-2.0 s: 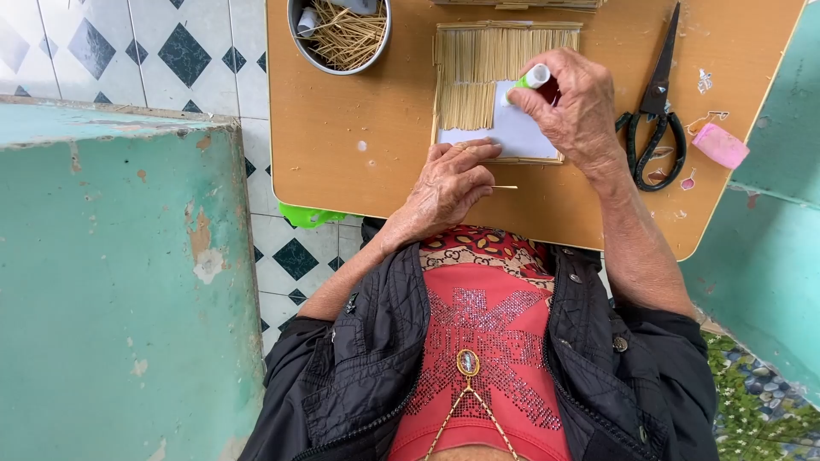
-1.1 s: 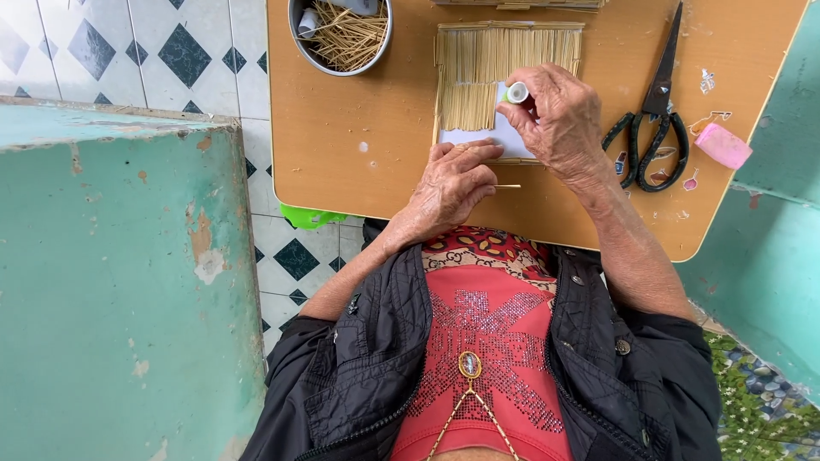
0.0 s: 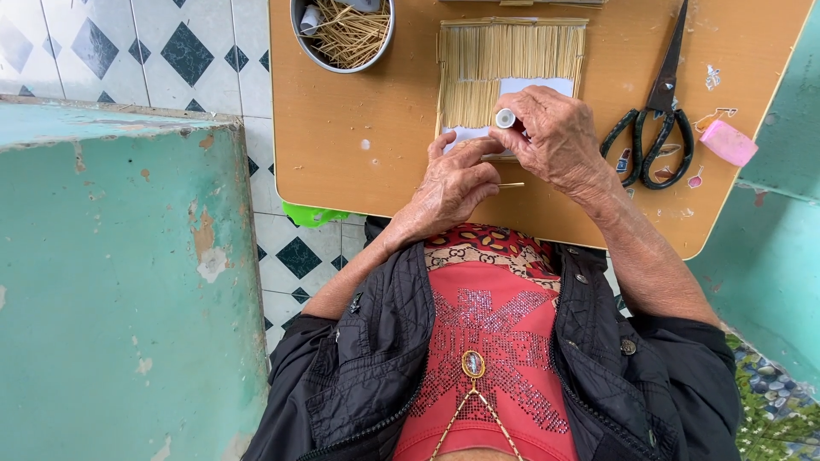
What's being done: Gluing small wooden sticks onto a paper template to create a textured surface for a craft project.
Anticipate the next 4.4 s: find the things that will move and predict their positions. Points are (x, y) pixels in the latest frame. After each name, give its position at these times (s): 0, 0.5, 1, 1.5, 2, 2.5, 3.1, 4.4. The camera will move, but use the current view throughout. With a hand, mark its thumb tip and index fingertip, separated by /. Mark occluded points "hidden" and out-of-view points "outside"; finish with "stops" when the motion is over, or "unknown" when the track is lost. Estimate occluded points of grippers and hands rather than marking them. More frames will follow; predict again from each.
green and white glue stick: (506, 119) (533, 98) (530, 84) (518, 74) (514, 72) (511, 102) (510, 121) (531, 69)
right hand: (489, 129)/(501, 107) (524, 89)/(539, 83) (515, 85)/(540, 74) (504, 78)/(523, 69) (499, 79)/(519, 68) (494, 109)/(516, 93) (494, 128)/(513, 113) (514, 77)/(538, 65)

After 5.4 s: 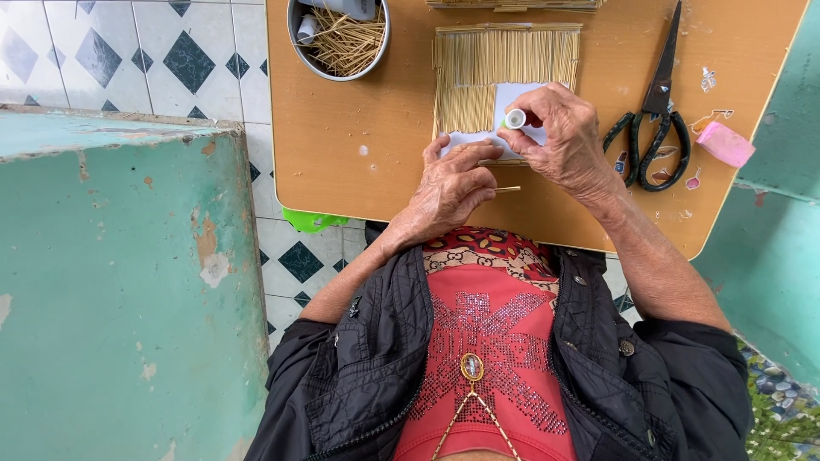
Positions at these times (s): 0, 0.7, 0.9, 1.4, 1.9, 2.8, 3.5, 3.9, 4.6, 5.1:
green and white glue stick: (514, 120) (509, 85) (511, 77) (507, 83) (503, 122) (510, 86) (522, 72) (511, 73) (509, 121) (510, 74)
right hand: (497, 126)/(515, 113) (492, 92)/(516, 82) (494, 83)/(517, 74) (489, 90)/(513, 79) (488, 127)/(508, 118) (492, 92)/(518, 82) (503, 76)/(528, 71) (493, 79)/(516, 70) (492, 126)/(514, 113) (494, 78)/(517, 71)

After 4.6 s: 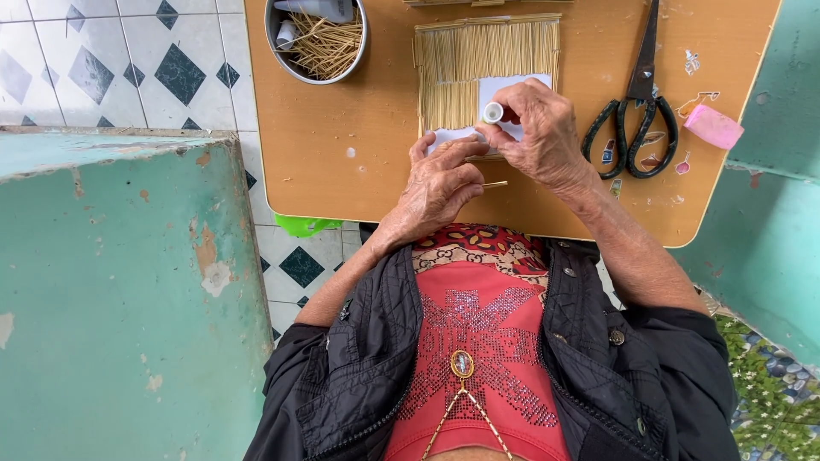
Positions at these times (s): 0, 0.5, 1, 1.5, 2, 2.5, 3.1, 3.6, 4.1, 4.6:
green and white glue stick: (492, 114) (490, 67) (493, 106) (580, 74) (658, 29) outside outside stops
small bunch of wooden sticks: (492, 184) (491, 185) (491, 184) (493, 184) (491, 183) (490, 182) (488, 185) (484, 186) (485, 186) (476, 158)
left hand: (482, 186)/(479, 187) (482, 185)/(479, 189) (483, 186)/(478, 186) (483, 186)/(478, 188) (483, 186)/(478, 189) (481, 185)/(476, 187) (478, 187)/(475, 188) (478, 190)/(472, 189) (478, 189)/(472, 188) (475, 163)/(475, 165)
right hand: (476, 120)/(497, 106) (475, 72)/(496, 64) (481, 112)/(498, 99) (591, 68)/(603, 55) (646, 40)/(660, 5) outside (603, 13)/outside (517, 113)/(494, 104) (515, 116)/(495, 113) (524, 123)/(508, 118)

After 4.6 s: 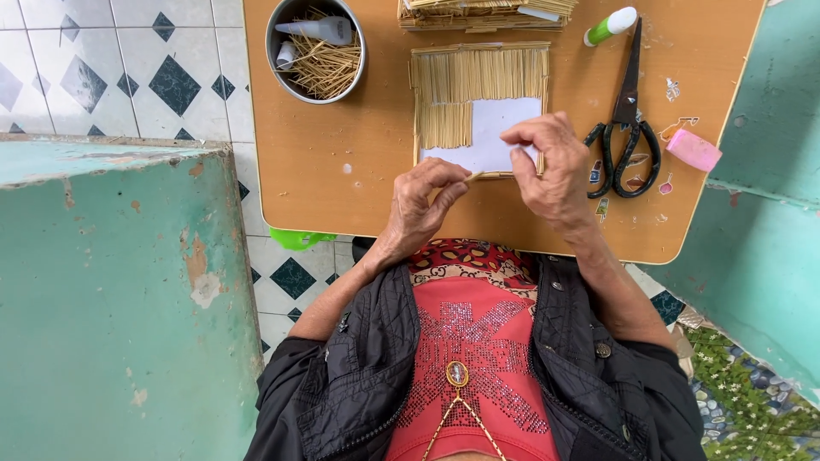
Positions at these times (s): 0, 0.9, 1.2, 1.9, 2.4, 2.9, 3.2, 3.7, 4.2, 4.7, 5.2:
small bunch of wooden sticks: (470, 177) (479, 148) (443, 136) (424, 134) (429, 134) (435, 135) (434, 137) (436, 136) (437, 135) (431, 136) (429, 135)
thin wooden stick: hidden hidden (500, 115) (479, 116) (474, 117) stops
left hand: (469, 182)/(469, 183) (479, 162)/(483, 167) (443, 148)/(452, 150) (426, 148)/(435, 150) (430, 147)/(439, 150) (435, 150)/(444, 152) (436, 151)/(443, 152) (436, 151)/(443, 153) (437, 150)/(445, 153) (432, 150)/(440, 151) (432, 148)/(439, 149)
right hand: (516, 144)/(501, 139) (478, 154)/(485, 163) (500, 130)/(506, 135) (478, 129)/(487, 124) (475, 121)/(482, 126) (488, 135)/(480, 116) (482, 142)/(476, 109) (475, 135)/(473, 108) (479, 127)/(473, 117) (483, 128)/(472, 127) (484, 131)/(473, 128)

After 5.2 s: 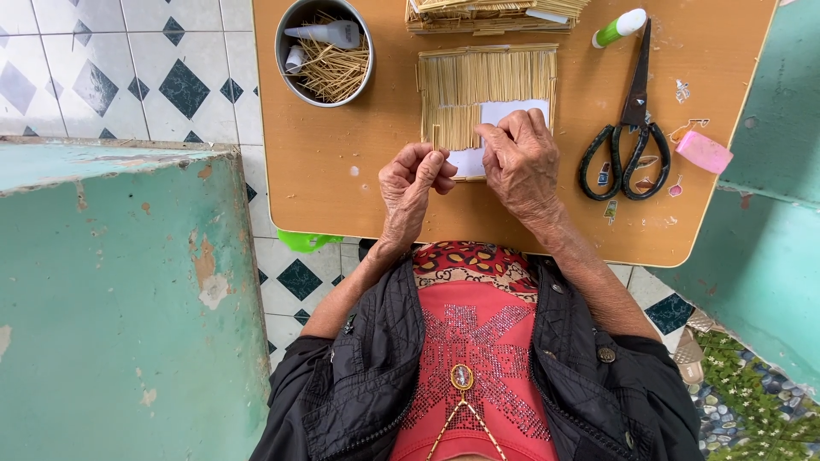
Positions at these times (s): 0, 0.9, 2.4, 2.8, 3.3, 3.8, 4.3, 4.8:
small bunch of wooden sticks: (436, 138) (473, 148) (440, 138) stops
left hand: (439, 151)/(446, 152) (470, 159)/(475, 161) (440, 153)/(444, 152) stops
right hand: (491, 134)/(480, 131) (479, 137)/(483, 147) (492, 108)/(485, 103) (504, 105)/(496, 97) (498, 119)/(490, 121) (501, 119)/(490, 114) (496, 122)/(485, 114) (483, 148)/(483, 109)

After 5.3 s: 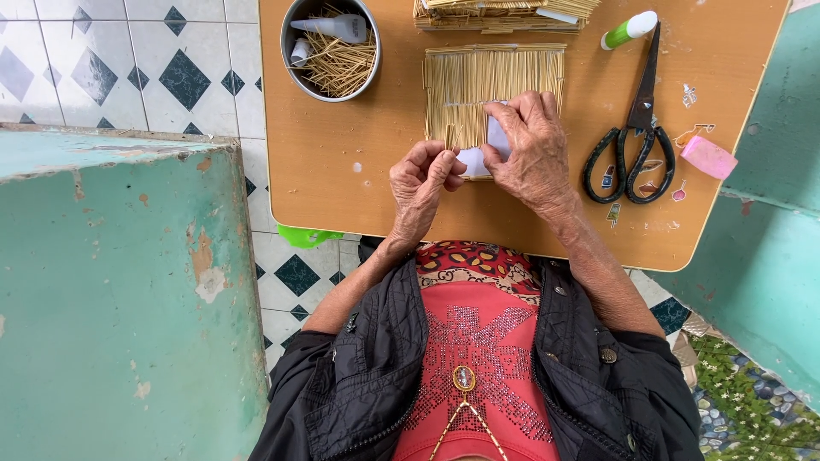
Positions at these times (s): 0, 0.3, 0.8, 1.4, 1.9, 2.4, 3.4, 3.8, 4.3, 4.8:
small bunch of wooden sticks: (450, 137) (449, 138) (450, 138) (450, 138) (450, 138) (450, 138) (453, 140) (468, 148) stops
left hand: (450, 151)/(455, 150) (449, 151)/(454, 150) (450, 151)/(456, 150) (449, 151)/(456, 150) (450, 152)/(455, 151) (449, 152)/(456, 152) (453, 153)/(459, 153) (471, 159)/(474, 158) (478, 159)/(482, 160) (471, 157)/(474, 161)
right hand: (488, 146)/(487, 108) (489, 146)/(487, 107) (498, 144)/(496, 110) (480, 145)/(484, 111) (479, 145)/(484, 110) (493, 135)/(485, 128) (497, 128)/(485, 119) (483, 137)/(476, 133) (488, 130)/(494, 137) (497, 167)/(505, 171)

